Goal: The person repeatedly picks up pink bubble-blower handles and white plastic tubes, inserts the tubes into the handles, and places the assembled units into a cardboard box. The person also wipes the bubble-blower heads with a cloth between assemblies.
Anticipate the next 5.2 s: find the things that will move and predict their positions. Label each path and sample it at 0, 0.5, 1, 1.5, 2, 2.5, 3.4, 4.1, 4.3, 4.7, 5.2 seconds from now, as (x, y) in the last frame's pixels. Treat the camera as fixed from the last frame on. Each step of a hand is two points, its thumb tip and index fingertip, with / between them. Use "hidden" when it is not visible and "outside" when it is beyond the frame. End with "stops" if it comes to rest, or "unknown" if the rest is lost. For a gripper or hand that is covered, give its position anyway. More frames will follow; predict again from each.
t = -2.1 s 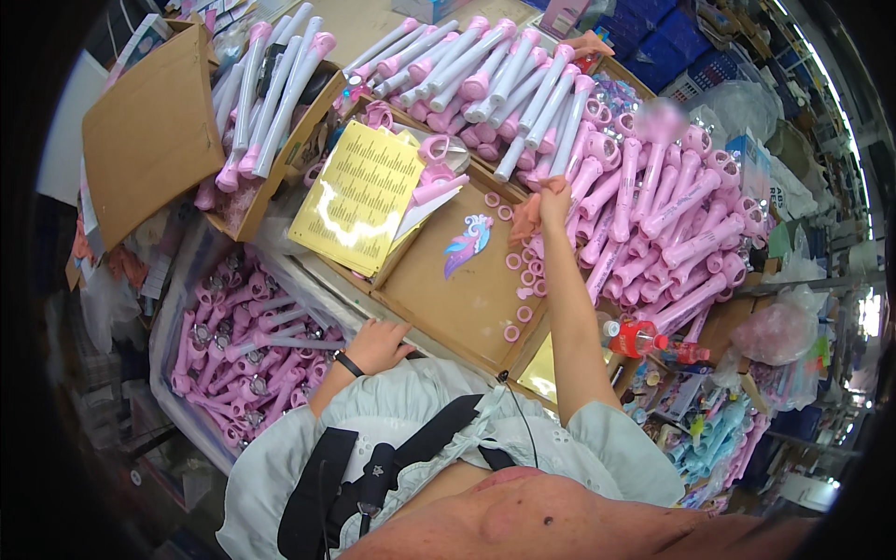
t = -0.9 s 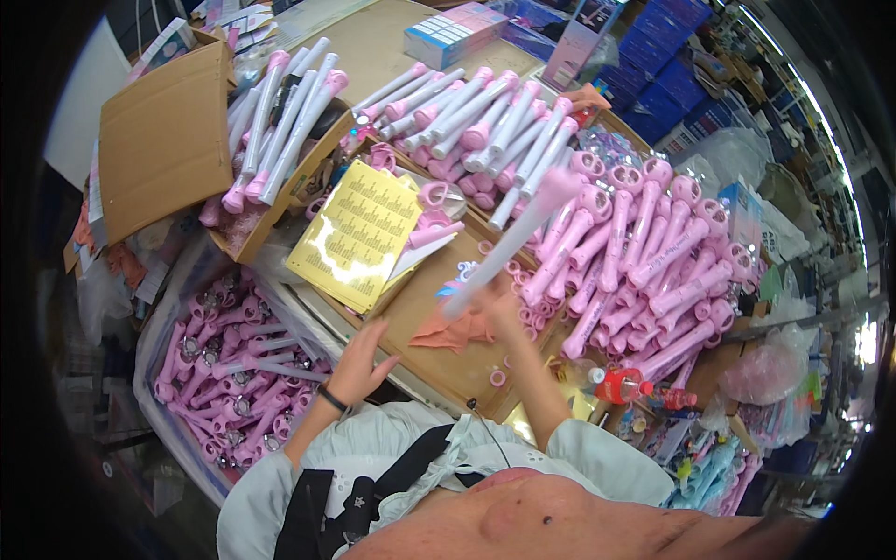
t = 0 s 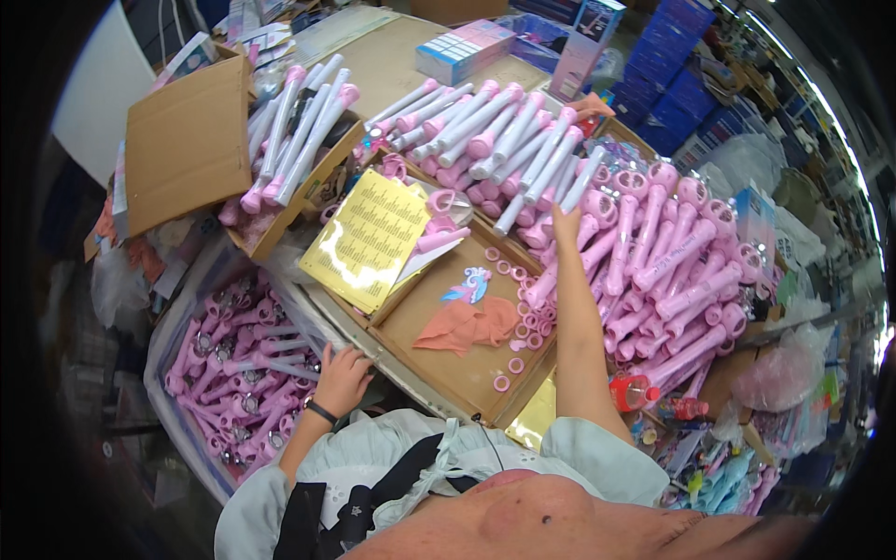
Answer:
orange wiping cloth: (468, 325) (468, 325) (468, 325) (468, 325) (473, 323) (490, 325) (447, 353) (446, 386) (460, 396) (477, 389) (463, 397)
white bubble wand with pink head: hidden hidden (292, 328) (316, 330) (266, 325) (420, 296) (490, 308) (357, 335) (364, 343) (392, 335) (400, 336)
left hand: (367, 378)/(367, 361) (359, 417)/(355, 406) (323, 382)/(323, 380) (337, 358)/(337, 360) (307, 359)/(300, 354) (395, 366)/(392, 351) (436, 364)/(445, 346) (334, 337)/(325, 315) (364, 361)/(366, 315) (360, 307)/(367, 296) (373, 326)/(385, 308)
right hand: (553, 203)/(569, 198) (546, 224)/(565, 207) (462, 377)/(461, 370) (465, 405)/(466, 401) (447, 347)/(449, 331) (498, 319)/(497, 310) (450, 332)/(463, 326) (499, 357)/(469, 363) (495, 346)/(465, 365) (521, 364)/(483, 367) (537, 357)/(512, 359)

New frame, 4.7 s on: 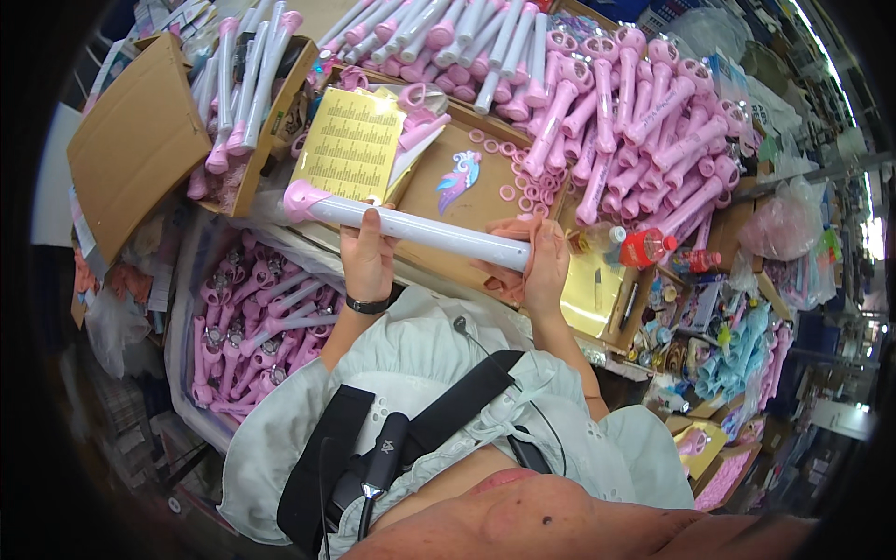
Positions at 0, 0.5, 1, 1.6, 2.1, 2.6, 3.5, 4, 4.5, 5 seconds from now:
orange wiping cloth: (512, 259) (496, 276) (508, 272) (523, 261) (481, 244) (472, 249) (461, 274) (484, 291) (484, 292) (493, 294)
white bubble wand with pink head: (409, 228) (416, 228) (422, 241) (381, 264) (402, 269) (437, 281) (403, 217) (406, 228) (407, 225) (422, 230)
left hand: (366, 212)/(369, 200) (386, 226)/(392, 205) (418, 254)/(419, 223) (426, 272)/(415, 239) (449, 284)/(449, 238) (458, 294)/(453, 262) (416, 227)/(397, 194) (398, 206)/(400, 189) (403, 211)/(383, 189) (405, 222)/(402, 184)
right hand: (549, 223)/(510, 236) (559, 215)/(535, 223) (562, 218)/(539, 226) (558, 224)/(552, 217) (472, 312)/(464, 293) (478, 253)/(455, 241) (463, 278)/(470, 245) (479, 304)/(477, 280) (501, 282)/(491, 269) (521, 269)/(500, 262)

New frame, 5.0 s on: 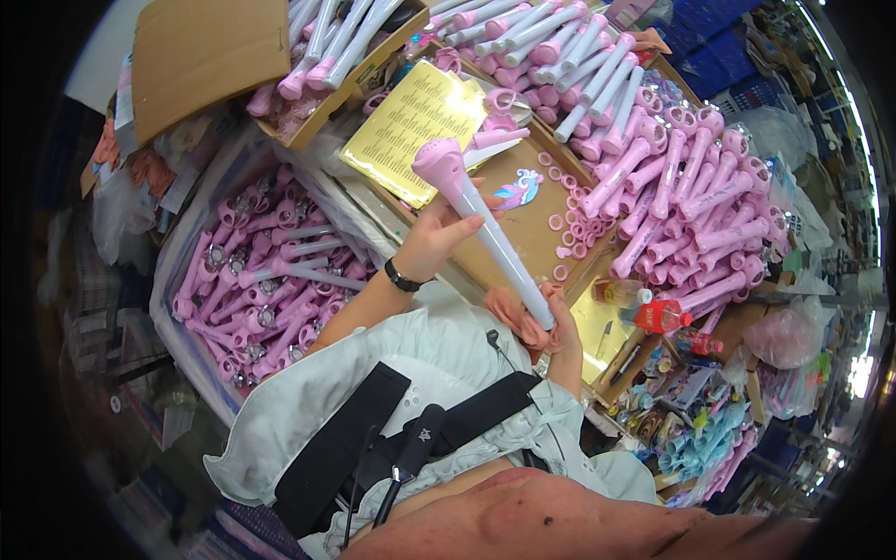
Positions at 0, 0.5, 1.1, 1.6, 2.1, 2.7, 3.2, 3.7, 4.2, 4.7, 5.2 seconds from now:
orange wiping cloth: (521, 314) (524, 315) (584, 161) (571, 166) (526, 273) (520, 275) (520, 279) (522, 289) (526, 227) (570, 205) (569, 210)
white bubble wand with pink head: (487, 232) (518, 203) (633, 98) stops
white bubble wand with pink head: (316, 274) (316, 274) (316, 274) (316, 274) (321, 278) (349, 285) (350, 289) (339, 292) (439, 216) (532, 251) (552, 239)
left hand: (478, 219)/(482, 182) (478, 256)/(481, 230) (381, 333)/(372, 311) (388, 334)/(380, 321) (304, 273)/(297, 280) (339, 307)/(329, 300) (374, 283)/(366, 281) (349, 275)/(347, 280) (416, 290)/(403, 254) (480, 313)/(490, 273) (503, 290)/(508, 254)
right hand: (553, 299)/(534, 285) (541, 299)/(524, 290) (611, 109)/(604, 112) (592, 141)/(590, 146) (543, 268)/(551, 254) (531, 265)/(536, 255) (529, 273)/(531, 265) (534, 288)/(538, 279) (564, 226)/(556, 210) (590, 206)/(589, 183) (565, 205)/(572, 184)

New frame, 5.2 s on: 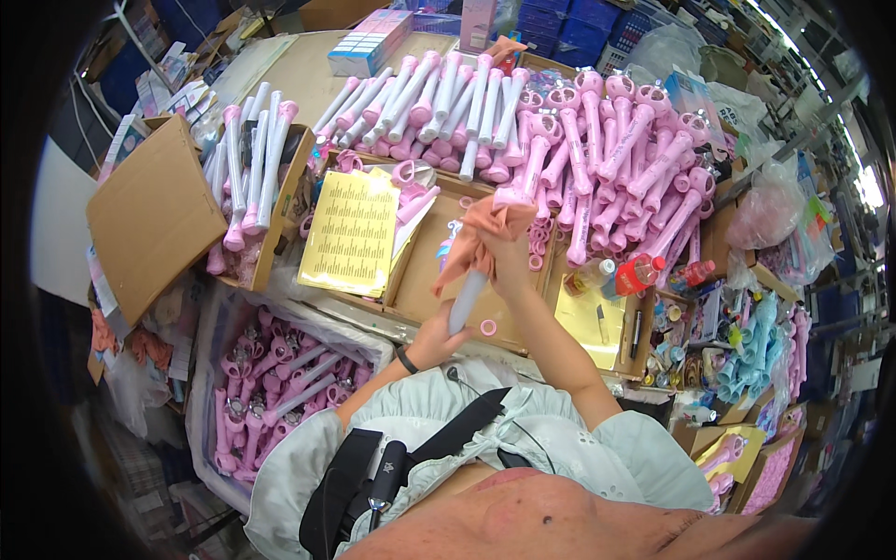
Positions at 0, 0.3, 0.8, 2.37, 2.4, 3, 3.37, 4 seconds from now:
orange wiping cloth: (483, 235) (450, 286) (437, 320) (547, 308) (546, 309) (508, 313) (528, 279) (447, 305)
white bubble wand with pink head: (483, 266) (489, 256) (390, 279) (417, 304) (416, 303) (405, 299) (393, 317) (381, 306)
left hand: (472, 329)/(463, 298) (472, 330)/(477, 288) (348, 277)/(357, 236) (299, 332)/(318, 277) (297, 328)/(318, 275) (326, 284)/(334, 277) (435, 323)/(413, 291) (444, 322)/(442, 306)
right hand: (475, 233)/(476, 213) (455, 277)/(464, 249) (447, 326)/(448, 295) (530, 333)/(532, 286) (529, 337)/(530, 287) (503, 311)/(501, 298) (531, 284)/(525, 274) (439, 327)/(437, 292)

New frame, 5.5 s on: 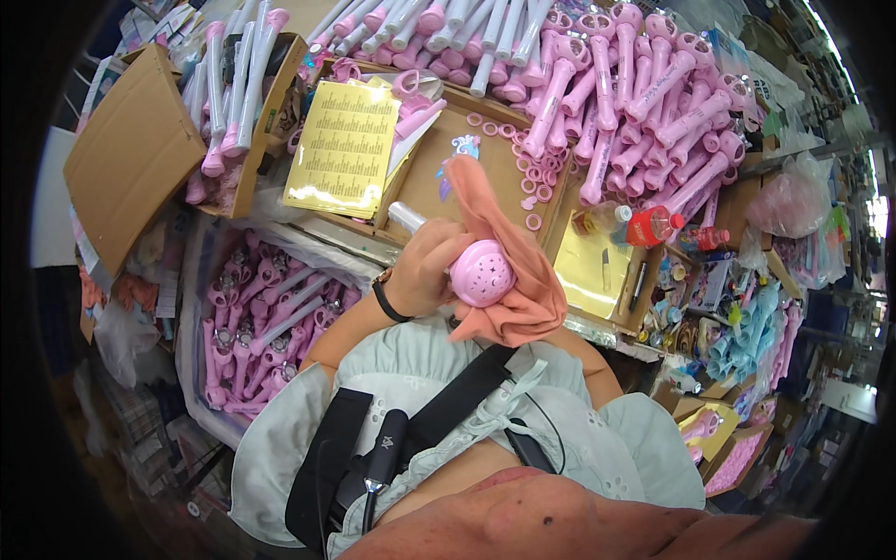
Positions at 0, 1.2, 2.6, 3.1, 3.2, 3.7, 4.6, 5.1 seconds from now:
orange wiping cloth: (515, 273) (520, 227) (545, 218) (494, 242) (495, 241) (490, 238) (485, 251) (482, 259)
white bubble wand with pink head: (448, 248) (439, 253) (463, 229) outside outside outside hidden hidden
white bubble wand with pink head: hidden hidden hidden hidden hidden hidden (313, 264) (343, 262)
left hand: (472, 274)/(472, 236) (474, 271)/(449, 241) (407, 269)/(402, 249) (472, 75)/(477, 44) (482, 49)/(491, 23) (483, 34)/(488, 17) (336, 320)/(335, 317) (349, 266)/(353, 271)
right hand: (465, 239)/(501, 234) (551, 222)/(541, 203) (542, 208)/(551, 195) (499, 247)/(501, 228) (500, 246)/(501, 226) (492, 236)/(492, 225) (479, 258)/(478, 249) (476, 273)/(477, 261)

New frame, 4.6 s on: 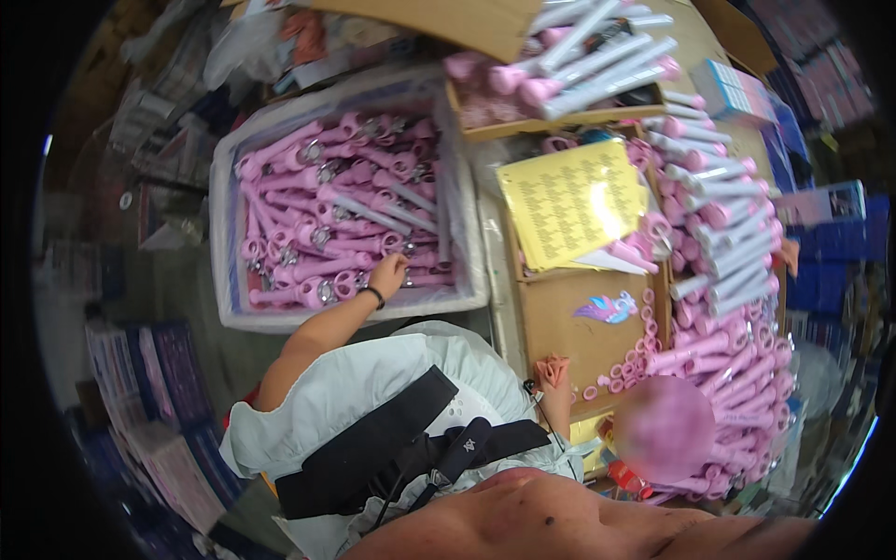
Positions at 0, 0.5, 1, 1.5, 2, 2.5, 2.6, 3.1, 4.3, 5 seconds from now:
orange wiping cloth: (550, 372) (546, 379) (559, 380) (643, 392) (641, 428) (591, 389) (575, 402) (580, 398) (614, 428) (614, 410)
white bubble wand with pink head: (442, 213) (449, 226) (404, 204) (622, 346) (613, 422) (636, 389) (607, 361) (583, 369) (582, 377) (567, 399)
left hand: (404, 265)/(406, 261) (450, 235)/(447, 240) (417, 249)/(413, 246) (546, 350)/(567, 337) (536, 424)/(554, 417) (569, 395)/(601, 378) (597, 386)/(629, 355) (601, 395)/(624, 367) (576, 421)/(611, 393) (556, 442)/(596, 423)
right hand: (542, 371)/(548, 364) (532, 381)/(542, 376) (570, 374)/(572, 366) (644, 402)/(653, 385) (658, 442)/(669, 423) (587, 392)/(600, 388) (570, 397)/(582, 390) (560, 397)/(595, 384) (579, 417)/(598, 410) (612, 416)/(626, 402)

